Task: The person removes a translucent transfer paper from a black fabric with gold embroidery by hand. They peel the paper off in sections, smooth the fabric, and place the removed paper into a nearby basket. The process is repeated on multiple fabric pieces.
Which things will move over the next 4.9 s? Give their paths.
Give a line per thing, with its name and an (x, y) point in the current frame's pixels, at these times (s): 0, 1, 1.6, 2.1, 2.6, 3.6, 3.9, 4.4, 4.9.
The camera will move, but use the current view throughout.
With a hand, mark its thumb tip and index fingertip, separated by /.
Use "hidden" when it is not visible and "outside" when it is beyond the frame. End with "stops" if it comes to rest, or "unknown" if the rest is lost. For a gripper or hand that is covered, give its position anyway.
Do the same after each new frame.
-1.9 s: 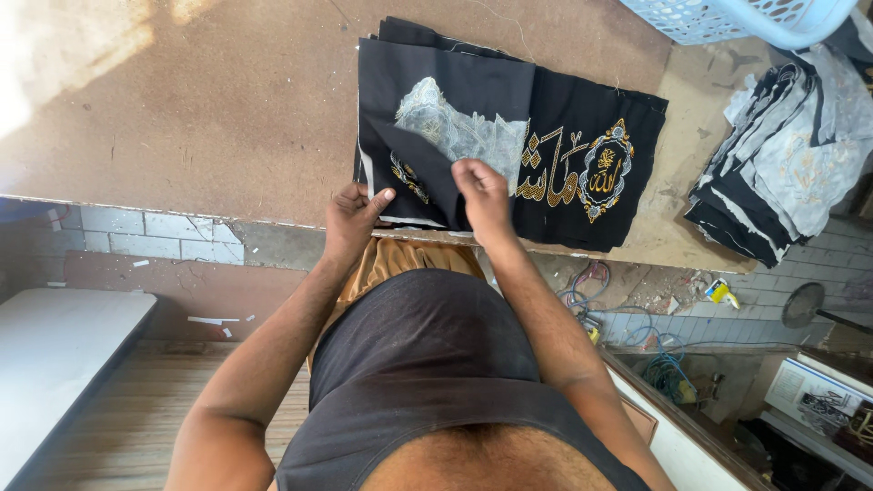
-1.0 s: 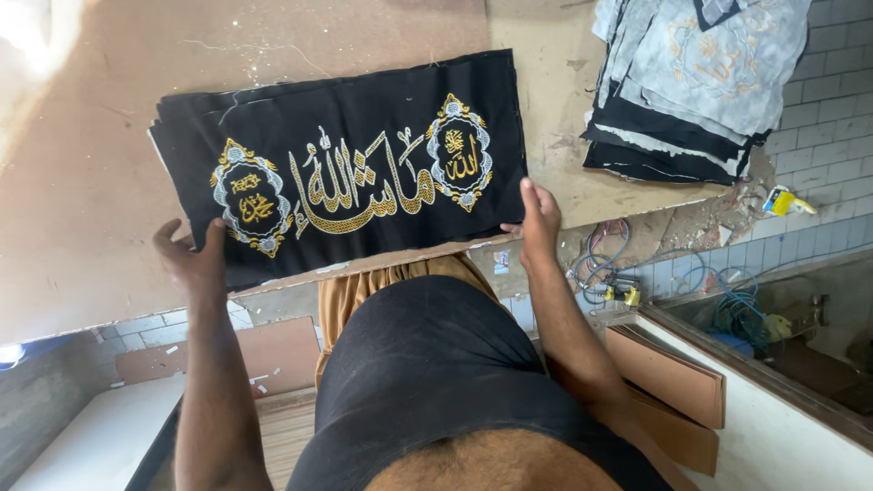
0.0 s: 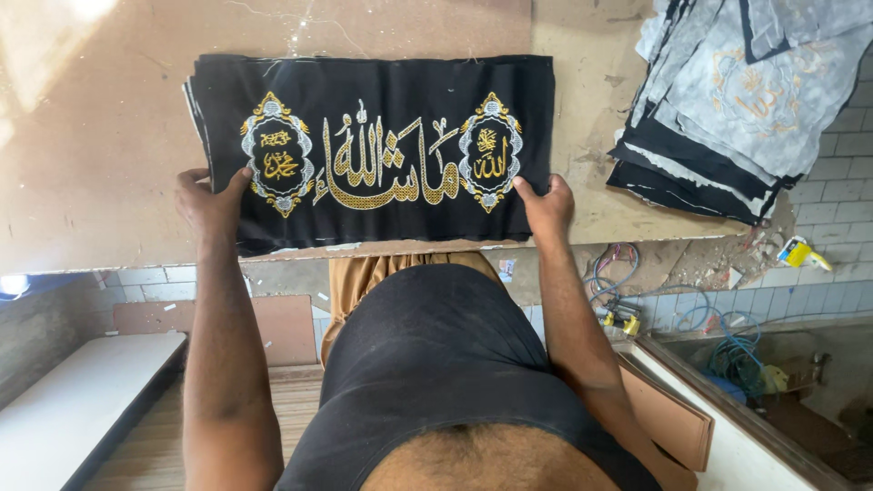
stack of black embroidered fabric: (375, 153) (254, 155) (254, 118) (305, 155) (298, 156) (306, 166) (306, 167) (321, 137) (321, 137)
translucent transfer paper: hidden hidden hidden (280, 160) (280, 150) (284, 164) (293, 168) (306, 157) (301, 166)
left hand: (247, 174)/(203, 174) (139, 181)/(160, 183) (103, 168)/(47, 117) (207, 179)/(205, 177) (191, 221)/(188, 211) (252, 250)/(242, 240) (243, 250)/(231, 228) (270, 226)/(255, 177) (283, 212)/(261, 164)
right hand: (517, 180)/(537, 179) (255, 170)/(278, 144) (288, 169)/(297, 142) (358, 196)/(349, 189) (255, 237)/(255, 231) (251, 230)/(252, 225) (269, 194)/(277, 187) (312, 192)/(311, 186) (308, 241)/(313, 229)

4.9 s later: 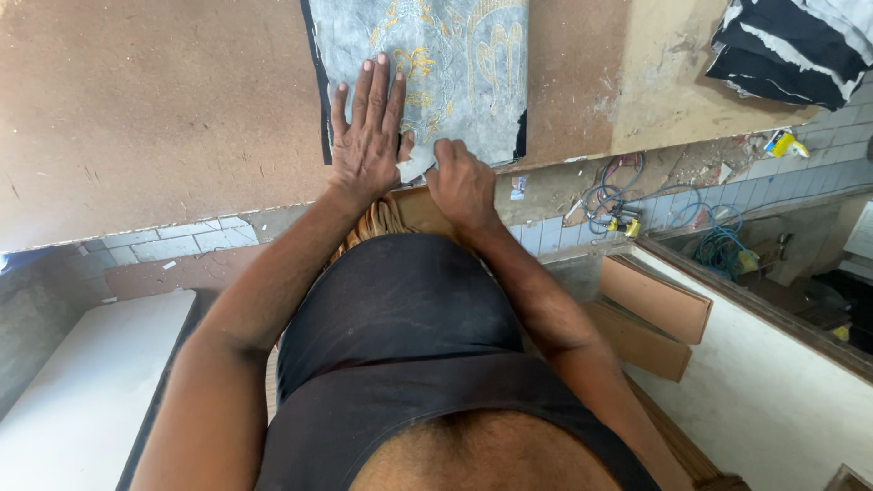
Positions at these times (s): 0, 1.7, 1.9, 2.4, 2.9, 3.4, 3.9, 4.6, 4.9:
translucent transfer paper: (430, 75) outside outside outside outside outside outside outside outside
left hand: (411, 134)/(391, 73) (476, 91)/(419, 35) (474, 87)/(396, 67) (478, 91)/(403, 86) (464, 75)/(371, 80) (469, 84)/(375, 79) (466, 76)/(379, 67) (472, 82)/(371, 82) (471, 87)/(388, 58)
right hand: (436, 167)/(444, 152) outside (484, 90)/(465, 12) outside (404, 57)/(380, 16) outside outside (394, 1)/outside (400, 44)/(403, 9)

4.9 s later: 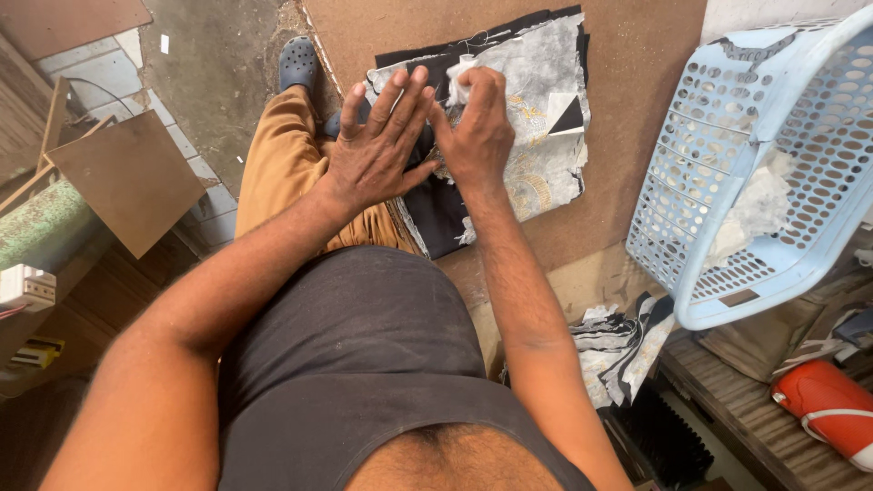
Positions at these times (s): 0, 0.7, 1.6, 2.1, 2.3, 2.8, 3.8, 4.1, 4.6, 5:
translucent transfer paper: (518, 82) (553, 44) (657, 10) (563, 25) (628, 23) (863, 150) (863, 150) (863, 150) hidden hidden
torn strip of transfer paper: hidden hidden hidden hidden hidden (577, 35) (625, 175) (660, 200) (807, 189) hidden
left hand: (434, 170)/(419, 88) (469, 133)/(466, 68) (477, 133)/(472, 63) (478, 137)/(472, 67) (475, 138)/(470, 68) (532, 118)/(516, 40) (556, 167)/(575, 46) (574, 158)/(568, 44) (577, 150)/(558, 51) (577, 130)/(566, 49)
right hand: (435, 91)/(462, 79) (497, 74)/(541, 64) (650, 21)/(667, 19) (544, 51)/(557, 48) (626, 23)/(660, 8) (545, 92)/(566, 53) (647, 158)/(655, 155) (665, 203)/(679, 207) (784, 187)/(821, 192) (696, 180)/(688, 188)

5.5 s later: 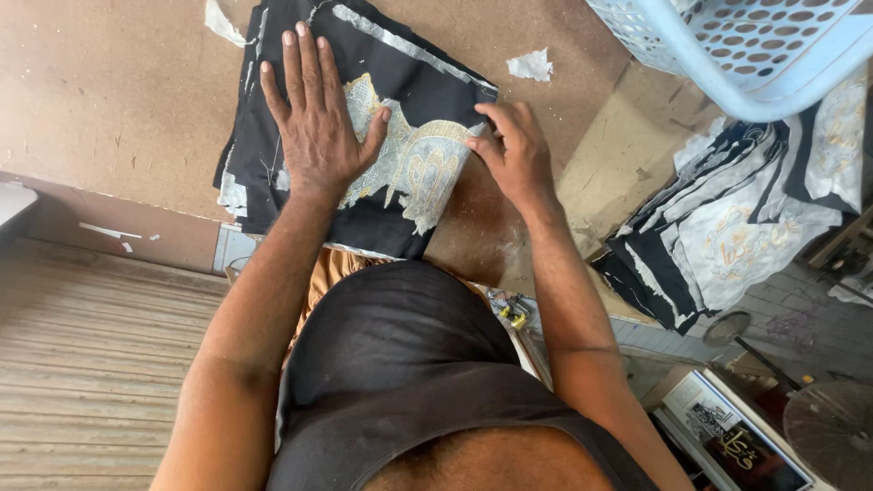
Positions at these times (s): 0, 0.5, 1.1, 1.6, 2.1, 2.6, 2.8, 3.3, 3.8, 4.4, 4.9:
black fabric with gold embroidery: (379, 134) (379, 134) (379, 134) (379, 134) (379, 134) (381, 160) (384, 152) (389, 134) (409, 147) (528, 193) (521, 190)
left hand: (384, 104)/(314, 46) (385, 112)/(318, 53) (265, 211)/(207, 148) (296, 231)/(261, 157) (283, 255)/(269, 167) (270, 220)/(270, 170) (267, 218)/(267, 169) (266, 214)/(264, 178) (369, 234)/(329, 177) (339, 193)/(313, 191) (319, 183)/(307, 188)
right hand: (469, 145)/(480, 117) (735, 97)/(752, 78) (360, 240)/(401, 161) (290, 198)/(299, 189) (347, 308)/(345, 293) (306, 246)/(312, 235) (326, 231)/(330, 226) (357, 216)/(352, 213) (424, 201)/(417, 188) (570, 266)/(560, 259) (542, 276)/(558, 273)

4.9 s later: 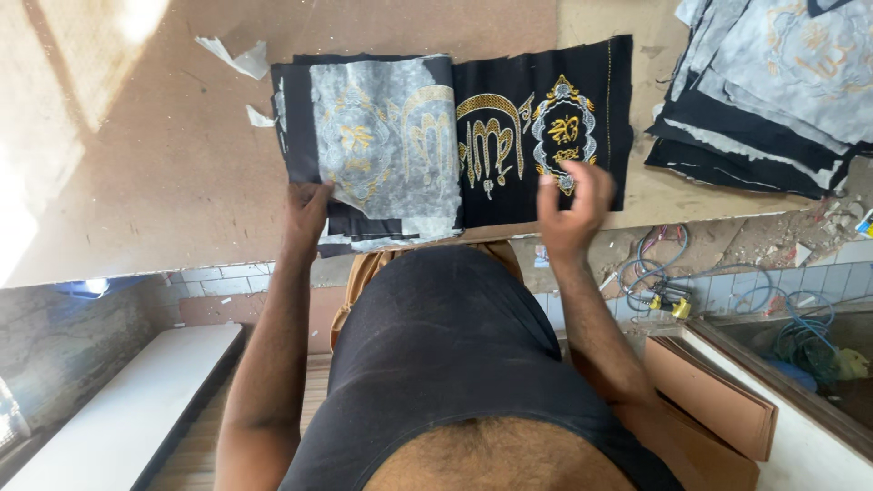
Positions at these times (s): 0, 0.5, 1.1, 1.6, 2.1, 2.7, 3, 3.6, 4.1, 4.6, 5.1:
black fabric with gold embroidery: (375, 143) (334, 135) (331, 137) (313, 118) stops
torn piece of transfer paper: (416, 211) (405, 191) (404, 195) (424, 163) (430, 160) (470, 123) (390, 174) hidden hidden hidden hidden
translucent transfer paper: (382, 93) (382, 93) (382, 93) (382, 93) (382, 93) (382, 93) (382, 93) (382, 93) (382, 93) (358, 71) (364, 51)
left hand: (328, 184)/(324, 194) (317, 193)/(308, 190) (326, 201)/(301, 171) (326, 206)/(298, 169) (364, 179)/(355, 135) (349, 177)/(338, 134) (341, 177)/(331, 133) (334, 183)/(318, 148) (320, 203)/(306, 191) (322, 197)/(311, 193) (322, 183)/(308, 183)
right hand: (550, 178)/(565, 167) (329, 206)/(331, 189) (333, 194)/(342, 193) (428, 118)/(433, 123) (447, 153)/(444, 136) (462, 120)/(462, 108) (371, 179)/(380, 142) unknown

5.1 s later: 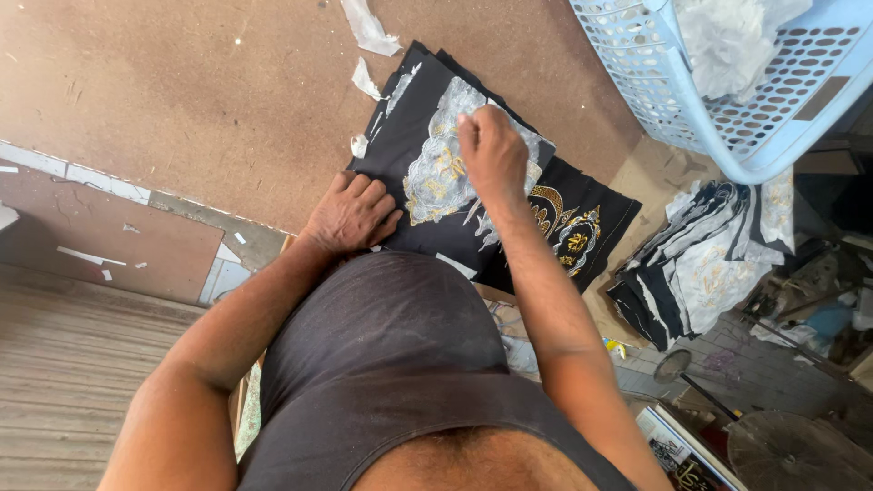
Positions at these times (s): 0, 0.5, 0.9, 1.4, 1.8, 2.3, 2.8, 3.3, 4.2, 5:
black fabric with gold embroidery: (453, 164) (453, 164) (453, 164) (453, 164) (453, 164) (453, 164) (453, 164) (453, 164) (441, 184) (518, 196)
translucent transfer paper: (477, 112) (513, 98) (493, 119) (509, 133) (538, 159) (834, 125) (754, 102) hidden hidden hidden
left hand: (399, 217)/(382, 207) (403, 210)/(387, 195) (448, 161)/(422, 82) (468, 161)/(458, 86) (482, 173)/(475, 92) (479, 174)/(468, 94) (472, 182)/(445, 93) (388, 182)/(374, 145) (375, 223)/(359, 198) (398, 202)/(361, 163)
right hand: (456, 118)/(471, 128) (512, 90)/(518, 99) (474, 98)/(481, 99) (499, 134)/(514, 111) (545, 163)/(562, 156) (812, 120)/(832, 120) (521, 168)/(534, 168) (486, 195)/(513, 166) (423, 224)/(434, 224) (536, 246)/(550, 240)

